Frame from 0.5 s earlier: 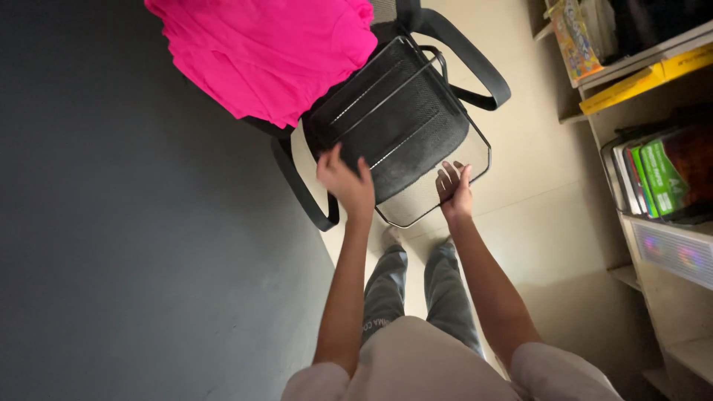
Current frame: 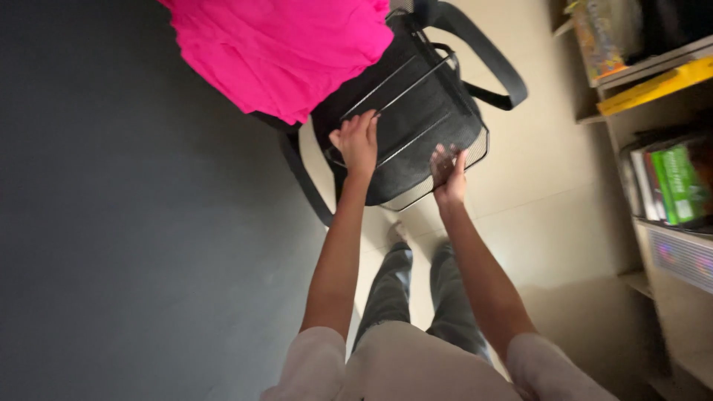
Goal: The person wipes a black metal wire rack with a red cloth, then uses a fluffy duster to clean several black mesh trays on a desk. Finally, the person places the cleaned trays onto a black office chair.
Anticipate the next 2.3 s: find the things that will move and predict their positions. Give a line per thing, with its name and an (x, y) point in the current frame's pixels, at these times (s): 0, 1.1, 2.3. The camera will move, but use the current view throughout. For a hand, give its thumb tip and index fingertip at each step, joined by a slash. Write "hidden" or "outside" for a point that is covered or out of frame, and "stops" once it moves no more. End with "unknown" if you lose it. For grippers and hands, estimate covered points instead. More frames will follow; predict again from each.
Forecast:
black mesh tray: (401, 120) (407, 114) (428, 111)
left hand: (375, 119)/(374, 111) (380, 106)/(380, 94) (430, 190)/(428, 165)
right hand: (469, 153)/(454, 149) (468, 145)/(449, 144) (484, 206)/(479, 187)

